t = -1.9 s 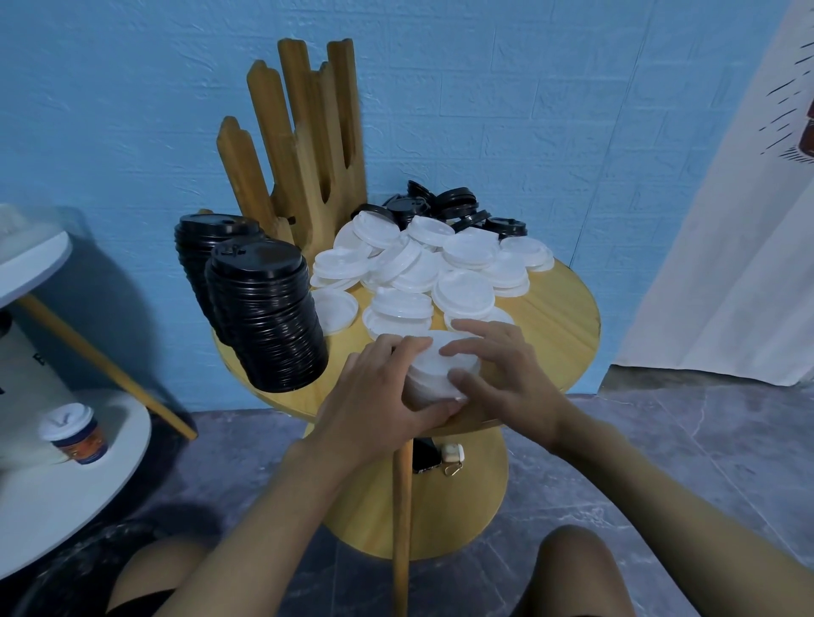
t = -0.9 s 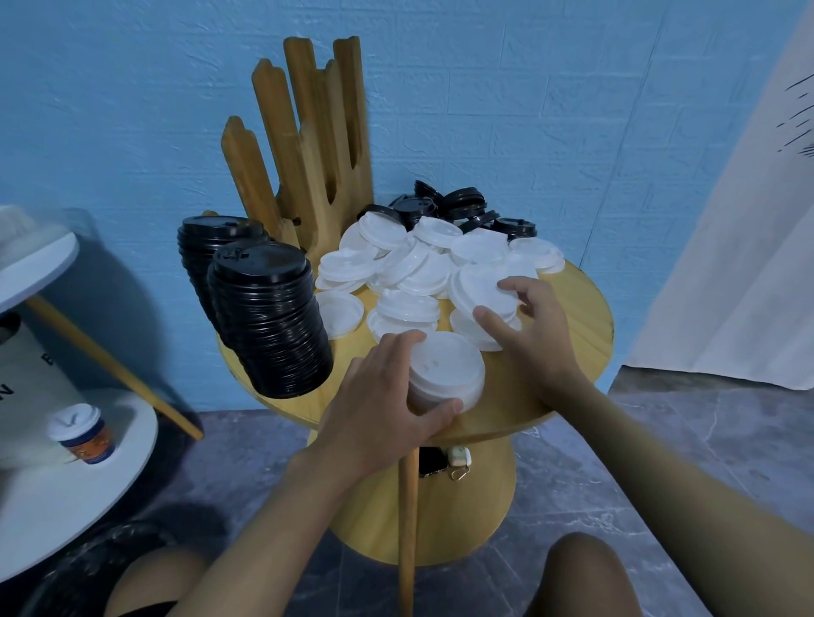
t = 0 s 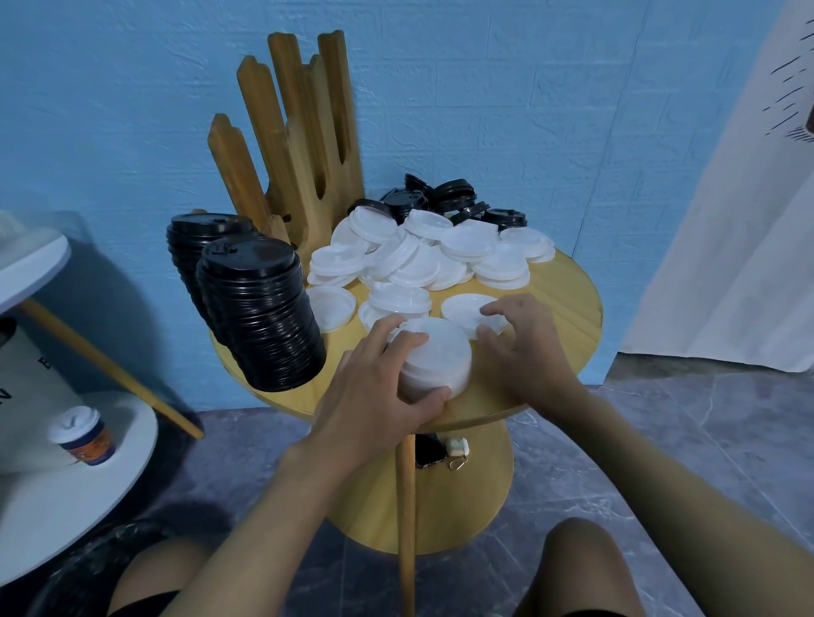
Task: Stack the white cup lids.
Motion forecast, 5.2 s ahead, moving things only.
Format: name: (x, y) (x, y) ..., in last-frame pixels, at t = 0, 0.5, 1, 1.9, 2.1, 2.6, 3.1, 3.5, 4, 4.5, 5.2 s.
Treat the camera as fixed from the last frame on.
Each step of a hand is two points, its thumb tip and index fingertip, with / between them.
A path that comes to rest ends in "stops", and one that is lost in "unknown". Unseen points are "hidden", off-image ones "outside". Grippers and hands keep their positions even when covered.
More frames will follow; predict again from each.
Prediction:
stack of white cup lids: (432, 359) (416, 364) (406, 366) (400, 365) (391, 365) stops
nested white cup lids: (399, 298) (399, 298) (399, 298) (399, 298) (398, 298) (456, 312) (481, 309) (412, 323) (394, 344) hidden hidden
white cup lid: (387, 315) (387, 315) (387, 315) (387, 315) (387, 315) (437, 333) (461, 334) (461, 334) (461, 334) (459, 332) (389, 306)
left hand: (444, 390)/(426, 336) (427, 379)/(403, 344) (423, 384)/(392, 345) (419, 388)/(386, 340) (407, 388)/(376, 344) (405, 386)/(373, 344) (407, 385)/(376, 342) (416, 387)/(353, 316) (411, 387)/(371, 336) (410, 385)/(374, 338) (413, 385)/(346, 312)
right hand: (479, 329)/(480, 314) (509, 301)/(514, 301) (462, 333)/(473, 312) (411, 334)/(403, 313) (416, 310)/(406, 283) (444, 322)/(449, 304) (464, 312)/(489, 297) (404, 351)/(408, 319) (382, 370)/(381, 331) (440, 352)/(449, 305) (398, 327)/(411, 284)

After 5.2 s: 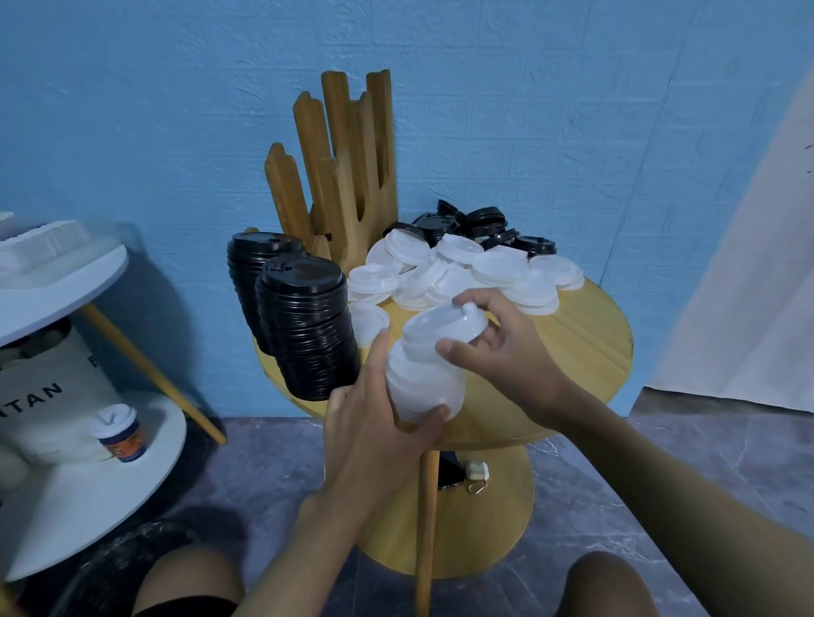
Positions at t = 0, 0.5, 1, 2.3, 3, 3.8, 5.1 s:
stack of white cup lids: (425, 383) (427, 378) (420, 376) (444, 348) (453, 340) stops
white cup lid: (366, 323) (366, 323) (367, 319) (498, 335) (464, 313) hidden hidden
nested white cup lids: (530, 290) (530, 290) (530, 290) (530, 290) (530, 290) (524, 288) (493, 285)
left hand: (446, 402)/(385, 329) (442, 402)/(410, 352) (438, 407)/(403, 356) (459, 377)/(434, 332) (473, 365)/(435, 302) (468, 363)/(443, 309) (468, 362)/(444, 309)
right hand: (437, 346)/(449, 306) (441, 318)/(422, 319) (391, 304)/(379, 324) (509, 329)/(516, 310) (466, 330)/(464, 311) (499, 298)/(503, 280) (525, 284)/(514, 261)

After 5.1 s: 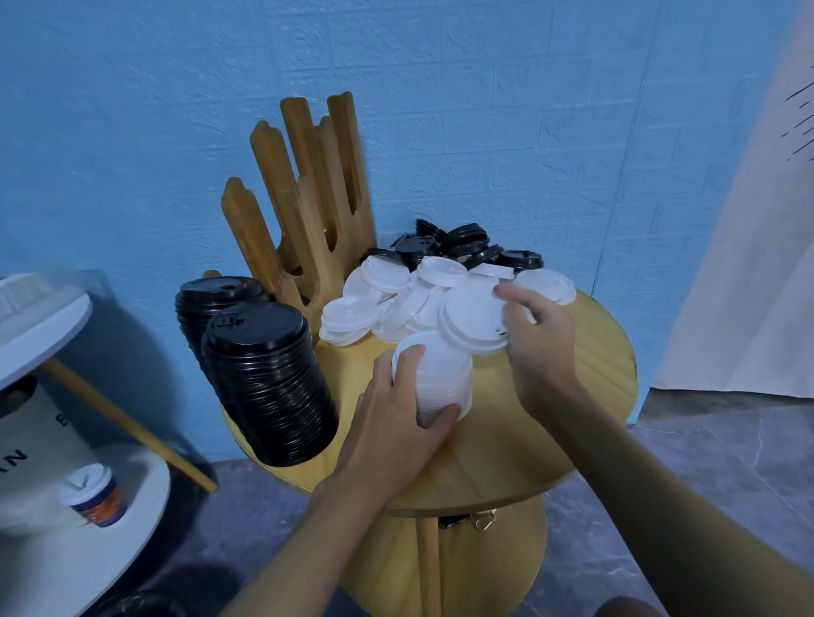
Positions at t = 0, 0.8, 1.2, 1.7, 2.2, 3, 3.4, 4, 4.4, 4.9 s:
stack of white cup lids: (435, 378) (434, 374) (435, 376) (436, 375) (439, 375) (435, 374) (436, 377) (437, 374) (421, 378) (411, 381)
white cup lid: hidden (509, 312) (511, 312) (506, 313) (442, 344) hidden hidden hidden hidden hidden
white cup lid: hidden hidden hidden hidden (522, 318) (525, 337) (519, 333) (434, 343) hidden hidden
white cup lid: (432, 309) (432, 309) (432, 309) (432, 309) (432, 309) (432, 309) (432, 309) (422, 309) (415, 309) (408, 309)
left hand: (457, 406)/(425, 346) (455, 405)/(423, 341) (455, 405)/(422, 348) (457, 406)/(422, 343) (459, 402)/(404, 318) (456, 405)/(422, 339) (460, 412)/(422, 344) (458, 392)/(398, 316) (444, 399)/(405, 342) (442, 413)/(397, 351)
right hand: (512, 311)/(497, 288) (490, 318)/(508, 293) (496, 328)/(515, 318) (490, 324)/(507, 304) (427, 370)/(419, 340) (503, 345)/(514, 325) (501, 340)/(521, 328) (423, 367)/(414, 341) (436, 311)/(436, 297) (400, 324)/(419, 302)

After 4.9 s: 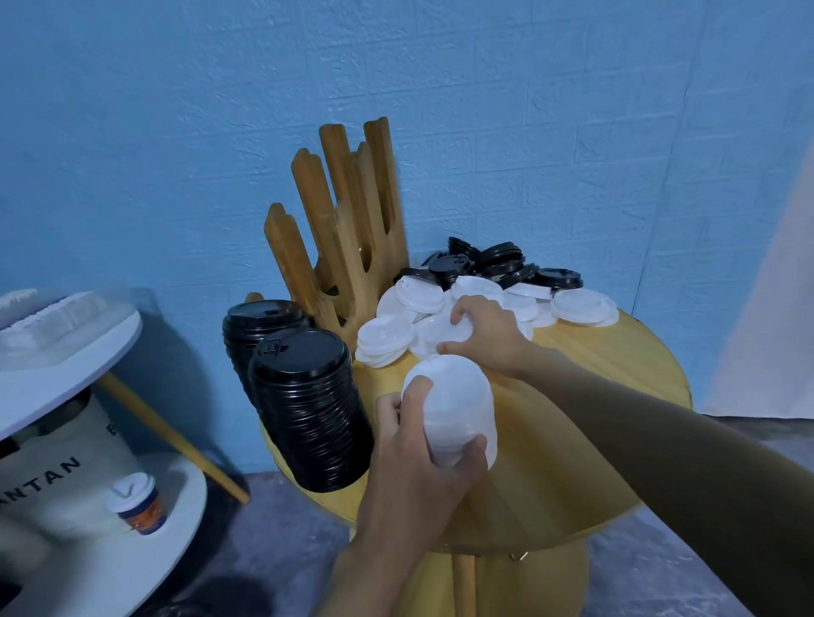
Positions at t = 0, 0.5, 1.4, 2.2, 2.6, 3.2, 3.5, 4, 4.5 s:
white cup lid: (444, 331) (479, 337) hidden hidden hidden hidden hidden hidden hidden
white cup lid: hidden hidden (465, 340) (480, 311) (447, 367) hidden hidden hidden hidden
white cup lid: hidden hidden hidden hidden hidden (498, 337) (499, 336) (515, 328) (451, 365)
left hand: (484, 444)/(437, 379) (484, 434)/(432, 374) (482, 438)/(431, 375) (480, 433)/(429, 374) (491, 434)/(399, 352) (482, 436)/(434, 369) (484, 438)/(435, 371) (484, 437)/(435, 368) (492, 439)/(405, 356)
right hand: (435, 346)/(454, 324) (478, 349)/(488, 323) (474, 337)/(465, 345) (472, 327)/(477, 304) (447, 397)/(431, 367) (492, 339)/(498, 320) (479, 360)/(500, 321) (507, 342)/(519, 321) (452, 386)/(437, 364)

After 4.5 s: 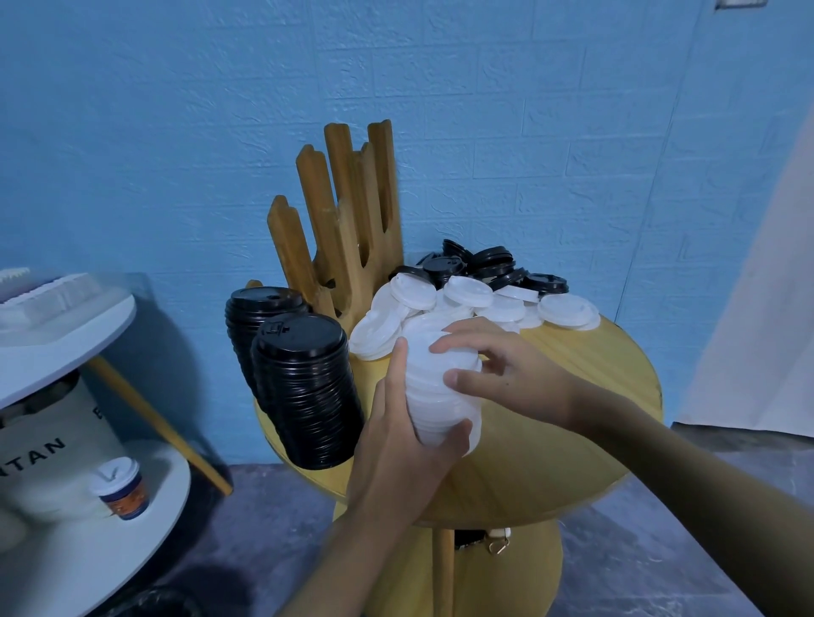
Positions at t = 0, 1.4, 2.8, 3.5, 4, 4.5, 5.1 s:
white cup lid: hidden (504, 349) (473, 324) (444, 351) hidden hidden hidden
nested white cup lids: (374, 335) (374, 335) (374, 335) (374, 335) (374, 335) (393, 336) (506, 362)
left hand: (476, 422)/(400, 340) (469, 423)/(421, 358) (474, 421)/(410, 345) (475, 428)/(420, 345) (474, 430)/(420, 362) (468, 431)/(418, 364) (468, 424)/(415, 357)
right hand: (441, 372)/(428, 350) (505, 357)/(507, 358) (479, 344)/(477, 316) (449, 389)/(431, 365) (401, 312)/(399, 299) (409, 341)/(389, 332) (507, 383)/(502, 354)

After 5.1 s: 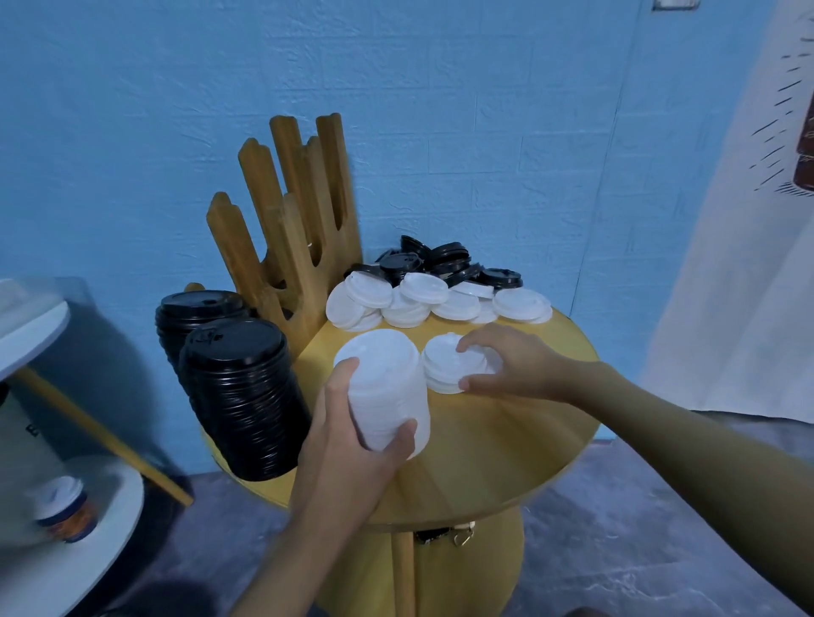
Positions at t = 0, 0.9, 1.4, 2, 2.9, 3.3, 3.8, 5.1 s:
nested white cup lids: (457, 360) (377, 352) hidden hidden hidden hidden hidden hidden
white cup lid: (452, 382) (441, 381) (441, 381) (445, 369) (394, 328) (382, 348) hidden hidden
white cup lid: hidden (513, 362) (513, 362) (513, 362) (513, 362) (513, 362) (508, 367) (381, 329)
left hand: (415, 425)/(359, 361) (423, 422)/(329, 345) (417, 430)/(358, 353) (416, 428)/(357, 356) (423, 425)/(347, 345) (419, 424)/(339, 347) (419, 431)/(358, 348) (424, 425)/(352, 344)
right hand: (459, 381)/(455, 351) (388, 376)/(373, 350) (414, 338)/(411, 318) (428, 386)/(434, 338) (393, 353)/(407, 302) (381, 385)/(367, 340) (482, 380)/(494, 326) (395, 356)/(418, 312)

